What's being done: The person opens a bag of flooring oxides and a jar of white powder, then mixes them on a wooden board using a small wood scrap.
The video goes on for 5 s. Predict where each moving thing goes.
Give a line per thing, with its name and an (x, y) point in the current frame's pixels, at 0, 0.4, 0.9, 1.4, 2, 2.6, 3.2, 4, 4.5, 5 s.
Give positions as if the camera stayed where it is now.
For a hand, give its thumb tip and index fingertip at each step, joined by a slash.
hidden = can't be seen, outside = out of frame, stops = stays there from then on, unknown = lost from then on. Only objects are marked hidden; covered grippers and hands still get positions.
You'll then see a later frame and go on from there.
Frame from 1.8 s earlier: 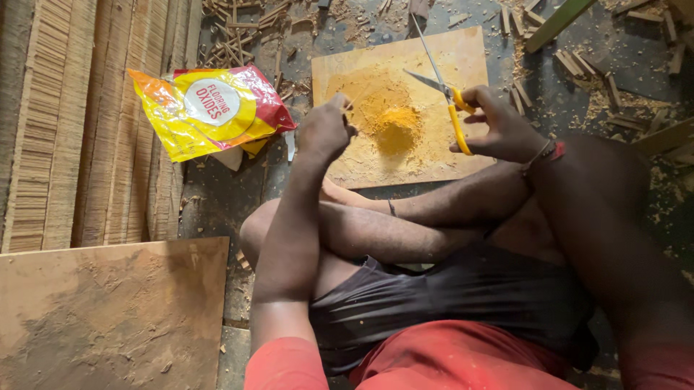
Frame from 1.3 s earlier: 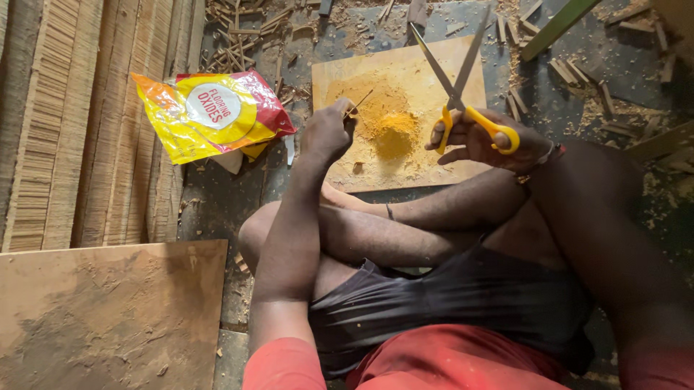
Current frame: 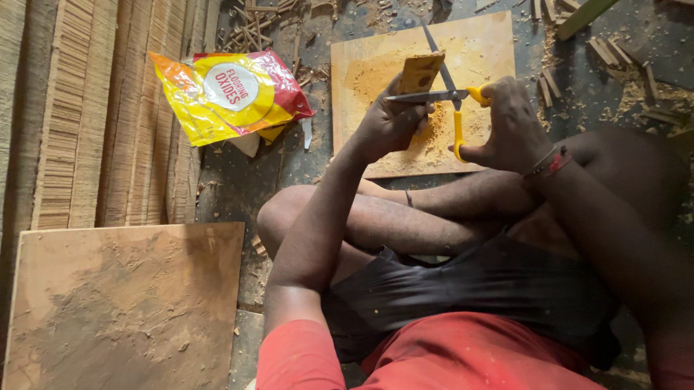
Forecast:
yellow-handled scissors: (455, 95) (461, 95) (470, 93) (471, 88) (477, 88) (489, 54) (466, 78) (479, 76) (470, 78) (457, 99)
flat rectangular wood scrap scraper: (416, 85) (421, 92) (425, 96) (424, 91) (432, 95) (401, 76) (378, 73) (364, 74) (360, 73) (395, 82)
left hand: (421, 108)/(426, 80) (429, 108)/(434, 96) (431, 112)/(435, 96) (433, 106)/(435, 90) (442, 108)/(440, 84) (427, 95)/(419, 66) (414, 84)/(406, 74) (393, 95)/(380, 80) (383, 86)/(375, 83) (420, 104)/(409, 86)
right hand: (460, 145)/(483, 95) (459, 143)/(491, 89) (464, 138)/(502, 85) (461, 135)/(505, 84) (469, 133)/(515, 89) (483, 108)/(520, 62) (471, 114)/(501, 68) (488, 108)/(514, 62) (480, 114)/(504, 68) (472, 129)/(489, 81)

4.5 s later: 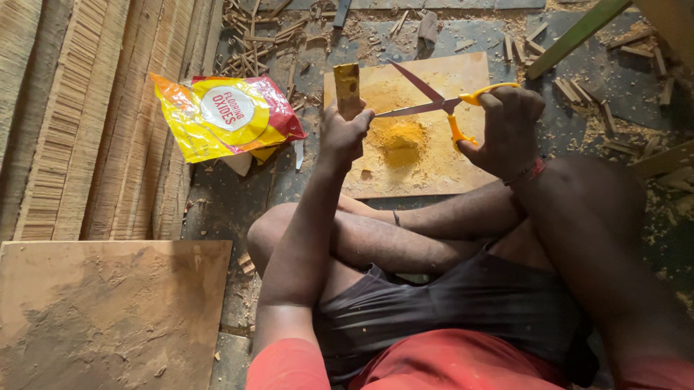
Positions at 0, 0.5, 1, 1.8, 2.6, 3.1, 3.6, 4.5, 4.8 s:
yellow-handled scissors: (449, 105) (438, 124) (442, 122) (567, 67) (557, 70) hidden hidden hidden hidden
flat rectangular wood scrap scraper: (348, 97) (381, 107) (386, 110) (353, 92) (320, 131) (368, 105) (385, 105) (443, 137) (429, 153)
left hand: (369, 110)/(361, 107) (403, 127)/(394, 111) (404, 138)/(393, 113) (361, 107)/(358, 104) (338, 130)/(332, 128) (373, 105)/(369, 99) (381, 108)/(380, 95) (403, 109)/(404, 98) (411, 118)/(410, 115)
right hand: (458, 138)/(479, 97) (452, 152)/(466, 108) (456, 144)/(468, 106) (549, 88)/(552, 89) (554, 87)/(554, 98) (685, 35)/(691, 36) outside (451, 132)/(452, 135) (435, 147)/(436, 153)

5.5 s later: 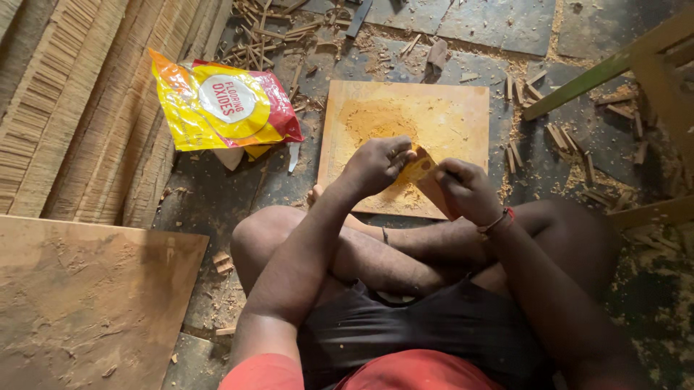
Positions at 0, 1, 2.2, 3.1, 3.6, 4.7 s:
flat rectangular wood scrap scraper: (430, 181) (435, 183) (435, 174) (437, 174) (438, 166) (436, 171)
left hand: (415, 154)/(405, 154) (417, 152)/(408, 155) (418, 139)/(420, 141) (425, 140)/(412, 147) (412, 137)/(421, 136) (331, 91)/(315, 86)
right hand: (440, 175)/(436, 176) (442, 174)/(441, 180) (443, 166)/(440, 169) stops

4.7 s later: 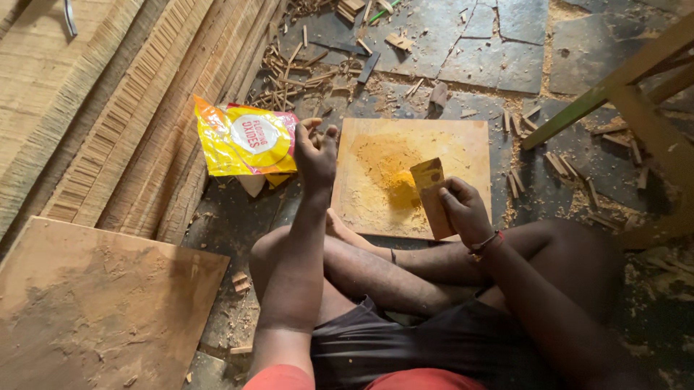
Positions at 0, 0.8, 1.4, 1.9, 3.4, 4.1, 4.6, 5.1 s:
flat rectangular wood scrap scraper: (434, 198) (457, 180) (449, 181) (426, 185) (446, 158) (422, 173) (390, 195) (385, 201)
white plastic jar: outside outside outside outside (228, 219) (358, 189) stops
blue jar lid: hidden hidden outside hidden (204, 242) (351, 163) (343, 169) (340, 173)
left hand: (335, 129)/(321, 125) (382, 184)/(379, 191) (334, 158)/(330, 149) (180, 376)/(171, 371) (245, 220)/(222, 203) (369, 176)/(362, 159) (362, 181)/(356, 163) (357, 183)/(351, 166)
right hand: (440, 190)/(436, 194) (468, 175)/(460, 172) (453, 180)/(449, 175) (434, 189)/(437, 190) (451, 157)/(455, 157) (426, 173)/(428, 171) (392, 195)/(384, 183) (386, 199)/(379, 187)

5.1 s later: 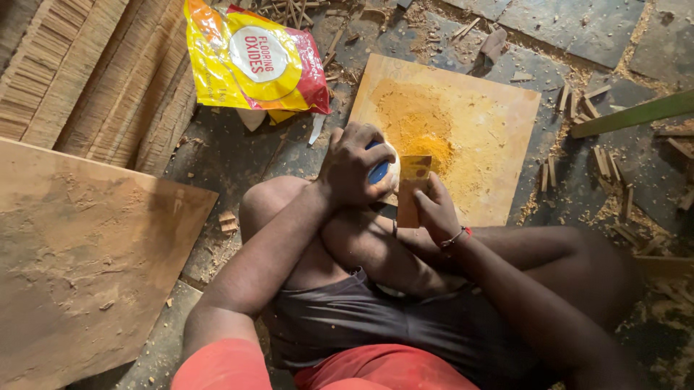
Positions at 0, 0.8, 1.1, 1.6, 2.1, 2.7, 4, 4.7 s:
flat rectangular wood scrap scraper: (412, 191) (429, 179) (490, 162) (453, 174) (476, 168) (511, 154) (476, 168) (482, 175)
white plastic jar: (384, 173) (366, 166) (366, 166) (389, 164) (427, 154) (438, 124) (436, 115) (444, 114)
blue jar lid: (375, 165) (294, 164) (269, 169) (295, 169) stops
left hand: (392, 180)/(391, 157) (298, 129)/(299, 127) (321, 167)/(319, 148) (374, 192)/(375, 159) (410, 199)/(400, 118) (435, 157)/(458, 103) (423, 133)/(460, 128) (431, 132)/(468, 130)
right hand: (414, 190)/(410, 173) (432, 172)/(430, 161) (488, 163)/(491, 146) (452, 180)/(455, 158) (475, 177)/(485, 151) (515, 155)/(508, 147) (468, 185)/(482, 171) (469, 185)/(486, 175)

